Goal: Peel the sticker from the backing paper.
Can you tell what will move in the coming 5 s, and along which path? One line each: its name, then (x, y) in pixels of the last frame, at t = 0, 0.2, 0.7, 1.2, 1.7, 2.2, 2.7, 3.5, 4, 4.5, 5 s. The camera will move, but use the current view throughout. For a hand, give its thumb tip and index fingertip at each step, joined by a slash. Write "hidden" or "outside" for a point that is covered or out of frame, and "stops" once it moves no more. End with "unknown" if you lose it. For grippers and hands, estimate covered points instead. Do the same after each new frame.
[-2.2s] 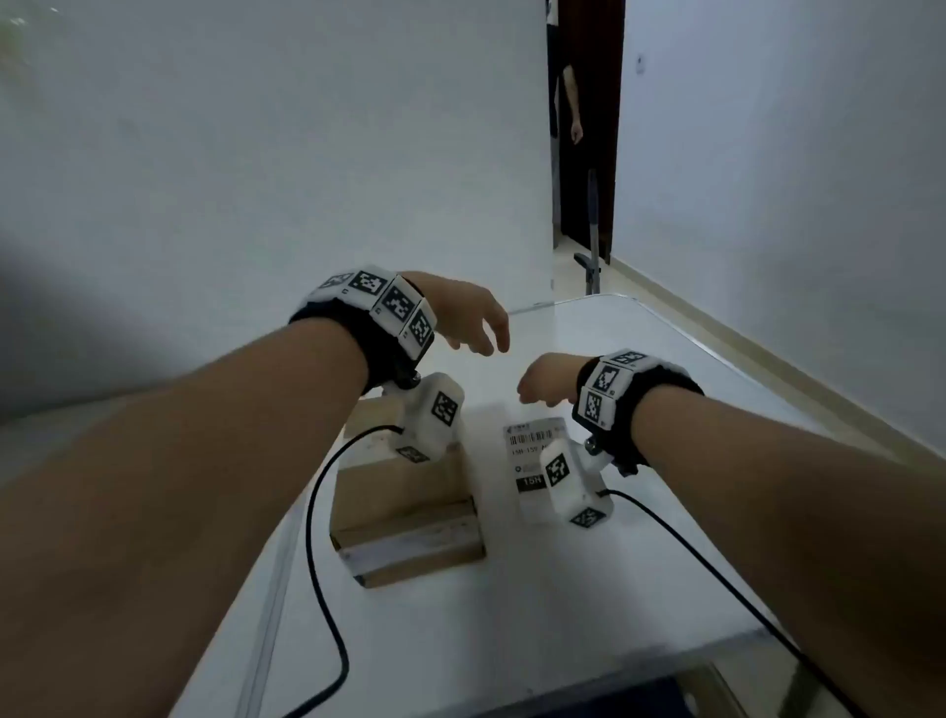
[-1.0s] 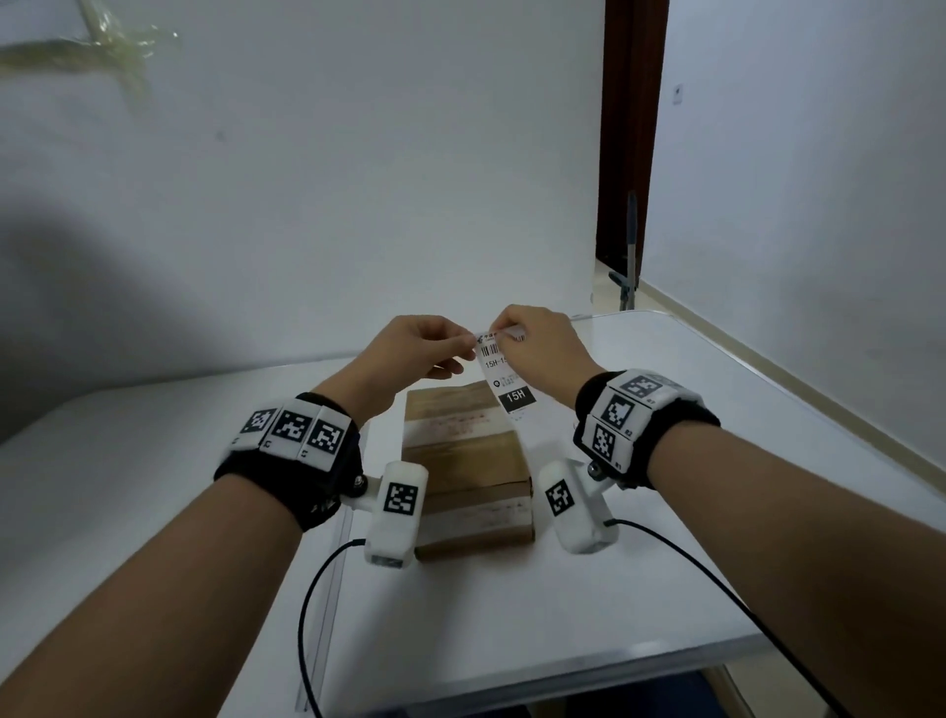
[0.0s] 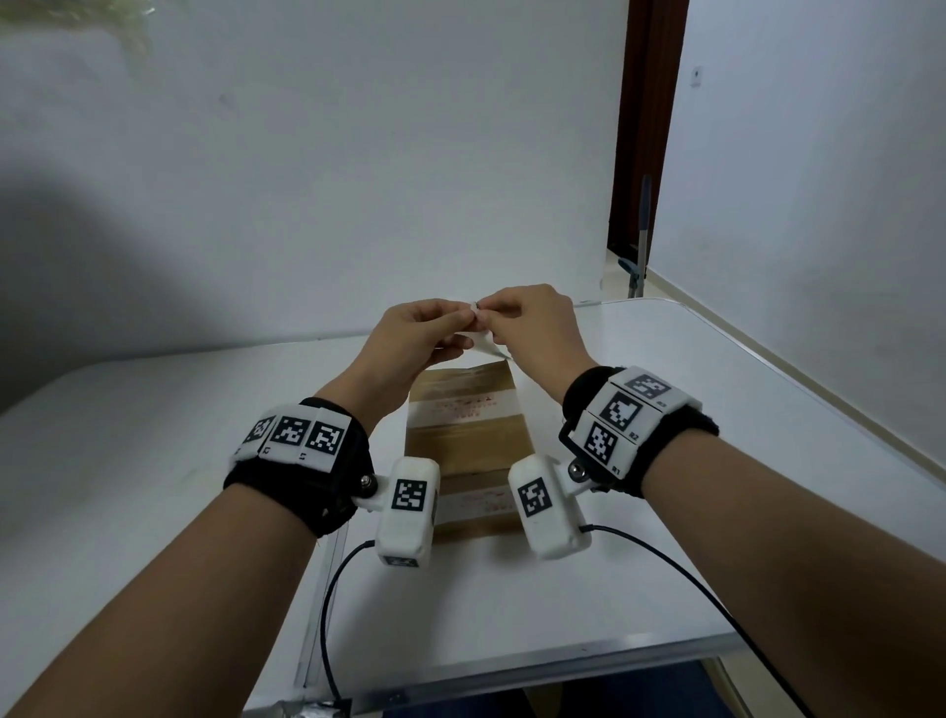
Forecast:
white printed shipping sticker: (489, 340) (487, 340) (487, 339) (487, 340) (484, 345) (485, 344) (483, 350) (476, 352) (466, 319) (460, 354) (448, 334)
left hand: (468, 314)/(478, 318) (467, 308)/(475, 315) (468, 302)/(476, 311) (473, 306)/(481, 312) (476, 310)/(485, 318) (474, 309)/(478, 319) (471, 317)/(481, 325) (460, 325)/(470, 333) (461, 313)/(457, 328) (453, 323)/(432, 329) (399, 318)/(388, 307)
right hand: (479, 303)/(471, 302) (479, 301)/(470, 301) (479, 298)/(476, 299) (481, 301)/(477, 303) (489, 303)/(479, 306) (484, 308)/(478, 311) (486, 312)/(479, 318) (476, 316)/(469, 322) (469, 323)/(450, 320) (478, 349)/(449, 310) (491, 346)/(494, 356)

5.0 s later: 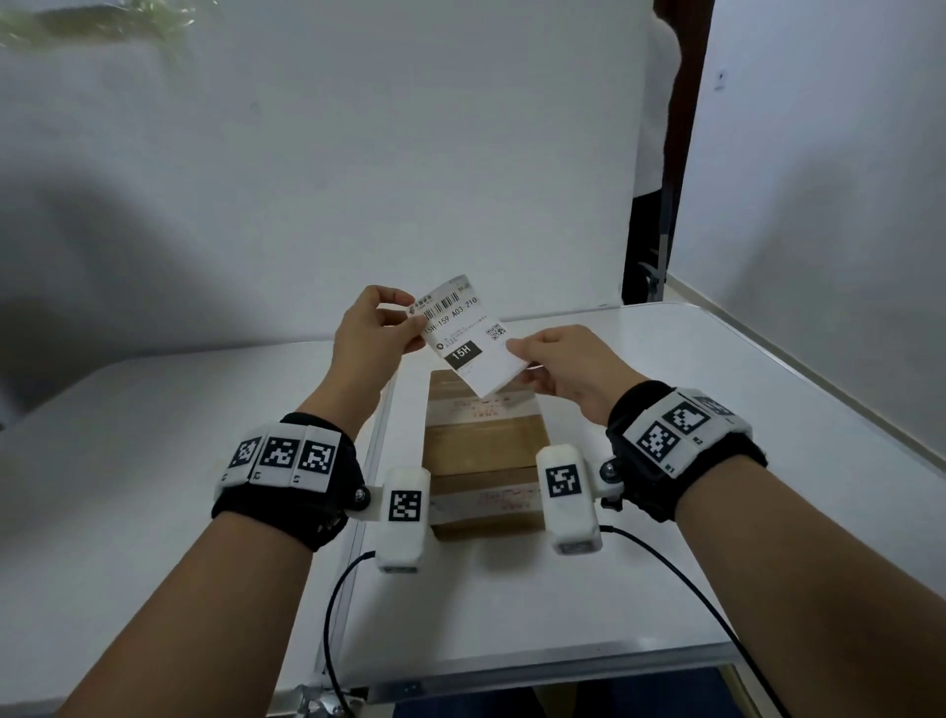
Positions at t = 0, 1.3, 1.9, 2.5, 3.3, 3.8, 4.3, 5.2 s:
white printed shipping sticker: (467, 335) (514, 365) (525, 353) (523, 344) (504, 350) (519, 337) (496, 309) (515, 328)
left hand: (419, 317)/(409, 307) (492, 365)/(514, 355) (504, 359)/(519, 350) (513, 357)/(516, 354) (481, 331)/(489, 346) (500, 312)/(506, 318) (467, 296)/(470, 302) (521, 318)/(511, 338)
right hand: (509, 346)/(512, 357) (523, 364)/(510, 367) (528, 363)/(517, 362) (521, 363)/(510, 367) (525, 369)/(522, 375) (516, 331)/(511, 341) (510, 348)/(538, 356) (547, 304)/(537, 315)

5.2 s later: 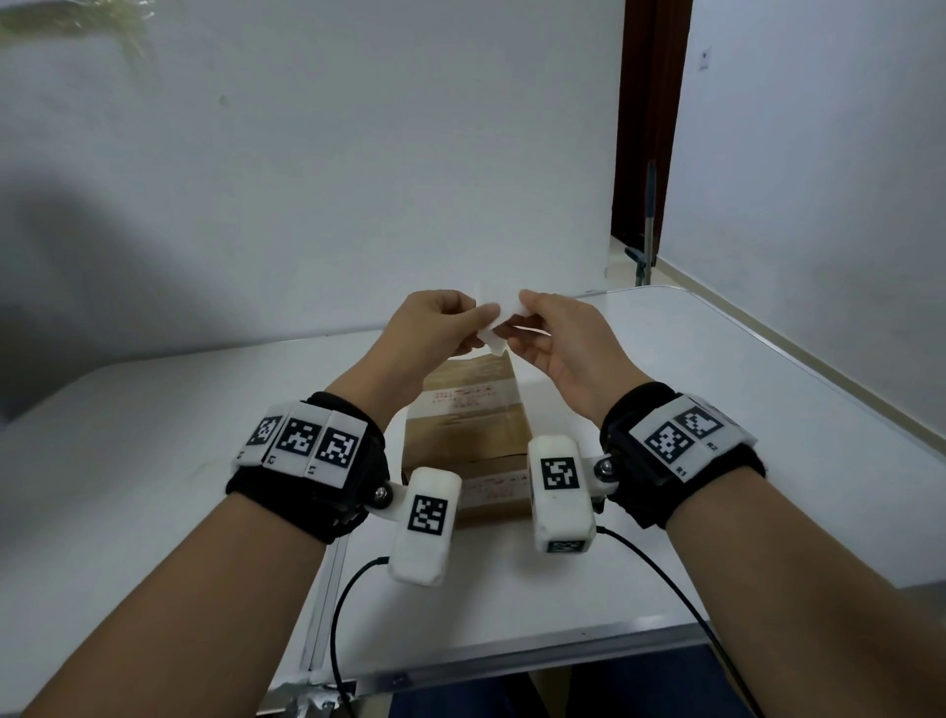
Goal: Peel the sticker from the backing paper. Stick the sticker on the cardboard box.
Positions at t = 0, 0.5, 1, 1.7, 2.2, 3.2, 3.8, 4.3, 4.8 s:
white printed shipping sticker: (492, 317) (498, 310) (477, 322) (484, 329) (472, 339) (424, 294) (498, 339) (505, 361) (517, 357)
translucent white backing paper: hidden hidden (505, 320) (524, 322) (555, 349) (608, 376) (605, 394) (601, 414) (601, 414)
left hand: (497, 306)/(489, 327) (497, 298)/(484, 316) (469, 320)/(461, 318) (462, 303)/(452, 308) (441, 319)/(435, 319) (416, 272)/(417, 284) (493, 339)/(495, 332) (495, 366)/(504, 358) (498, 376)/(504, 367)
right hand: (523, 291)/(514, 303) (502, 312)/(499, 317) (512, 331)/(508, 333) (538, 321)/(554, 335) (581, 363)/(593, 369) (607, 344)/(618, 373) (494, 315)/(483, 311) (512, 345)/(492, 346) (521, 350)/(524, 330)

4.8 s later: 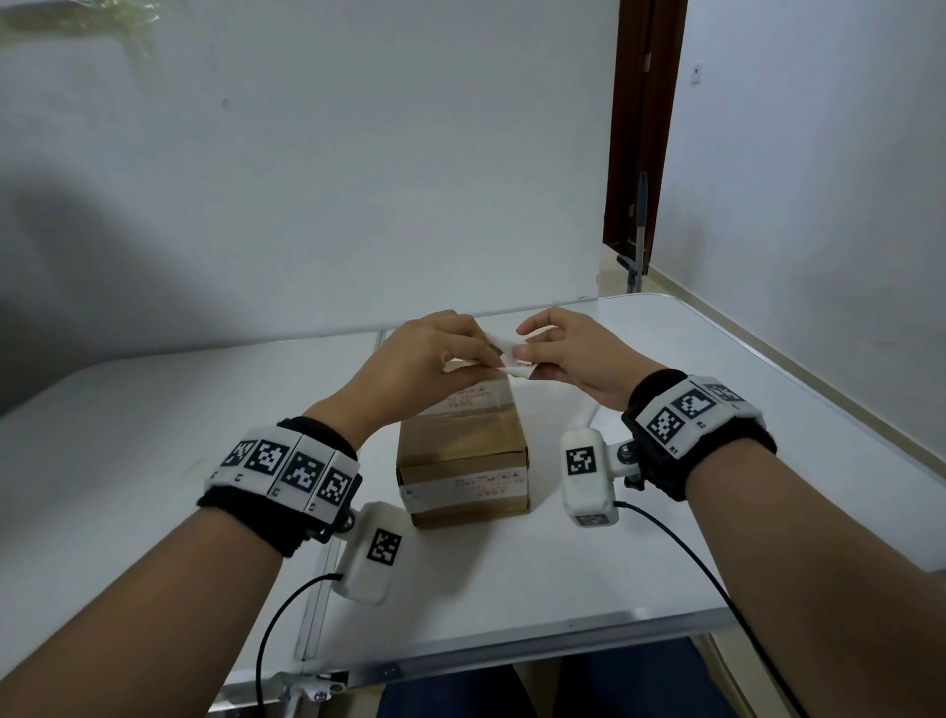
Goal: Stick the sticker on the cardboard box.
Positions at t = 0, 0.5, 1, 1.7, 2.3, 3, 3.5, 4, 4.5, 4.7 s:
white printed shipping sticker: (510, 358) (515, 358) (506, 356) (513, 366) (486, 372) (474, 390) (477, 393) (477, 396) (476, 397) (485, 411)
left hand: (491, 376)/(497, 368) (493, 367)/(500, 354) (488, 382)/(494, 371) (479, 380)/(482, 370) (479, 411)/(483, 405) (479, 416)/(485, 412) (482, 419)/(488, 414) (477, 422)/(485, 417) (484, 423)/(470, 439) (475, 387)/(485, 404)
right hand: (514, 351)/(517, 333) (511, 337)/(505, 338) (515, 349)/(519, 346) (543, 336)/(526, 349) (495, 349)/(495, 340) (476, 376)/(460, 366) (475, 382)/(459, 371) (479, 385)/(463, 373) (477, 385)/(463, 375) (474, 386)/(455, 376)

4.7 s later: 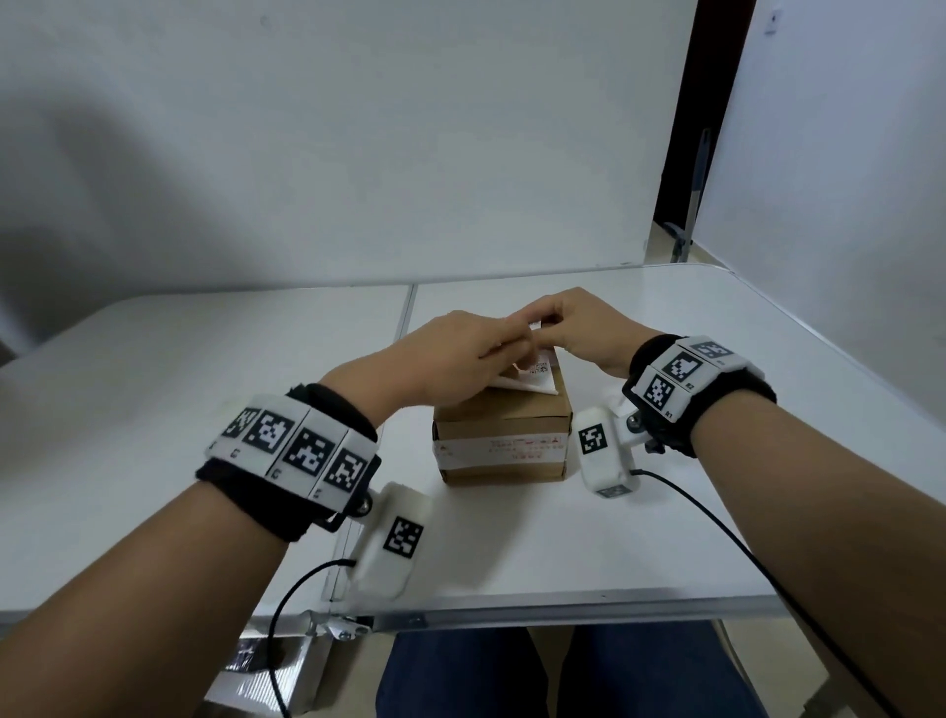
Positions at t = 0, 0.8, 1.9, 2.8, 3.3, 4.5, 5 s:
white printed shipping sticker: (528, 370) (518, 358) (517, 359) (516, 363) (513, 363) (507, 373) (507, 370)
left hand: (521, 343)/(529, 363) (514, 369)/(537, 355) (511, 372)/(514, 358) (512, 374)/(495, 346) (510, 377)/(493, 348) (506, 379)/(482, 344) (499, 380)/(499, 330)
right hand: (516, 344)/(497, 332) (532, 317)/(534, 291) (554, 298)/(544, 295) (519, 323)/(500, 328) (539, 321)/(521, 322) (500, 335)/(472, 334) (517, 336)/(488, 324)

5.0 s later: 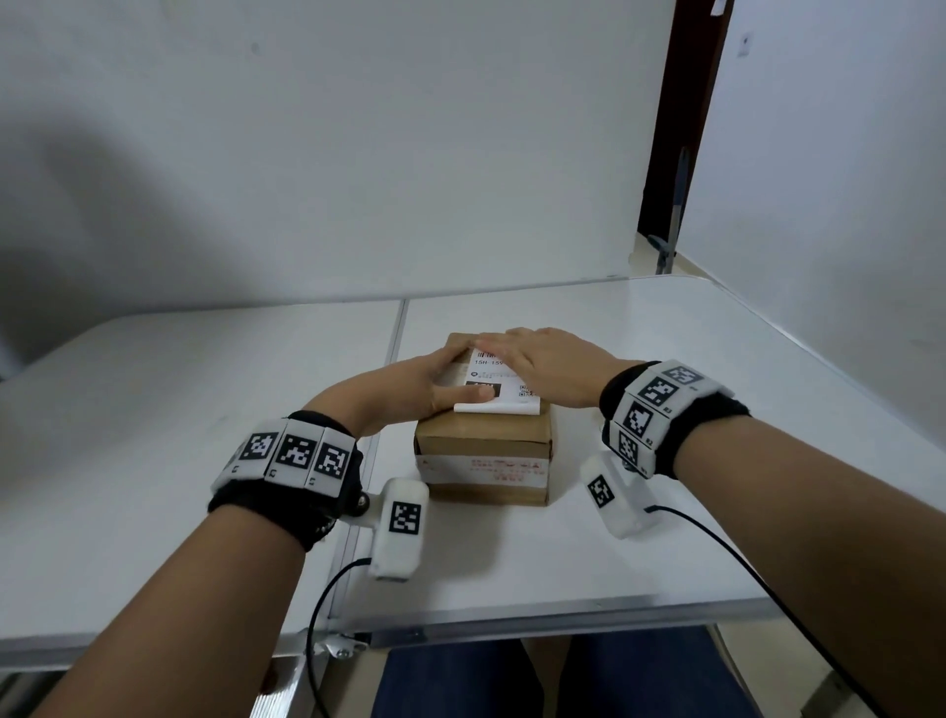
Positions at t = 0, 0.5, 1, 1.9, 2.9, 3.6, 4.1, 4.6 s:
white printed shipping sticker: (498, 383) (499, 379) (506, 356) (506, 359) (506, 352) (514, 351) (517, 355) (517, 359)
brown taped cardboard box: (485, 423) (485, 423) (500, 395) (498, 399) (505, 393) (501, 393) (501, 395) (510, 395)
left hand: (490, 394)/(490, 344) (497, 386)/(482, 340) (491, 348)/(477, 330) (492, 350)/(475, 329) (471, 348)/(483, 337) (471, 347)/(486, 337) (511, 357)/(483, 335) (507, 359)/(480, 336)
right hand: (507, 350)/(478, 339) (539, 346)/(518, 332) (529, 340)/(503, 343) (540, 419)/(532, 373) (494, 407)/(512, 347) (478, 435)/(484, 367) (501, 439)/(498, 374) (578, 419)/(552, 361)

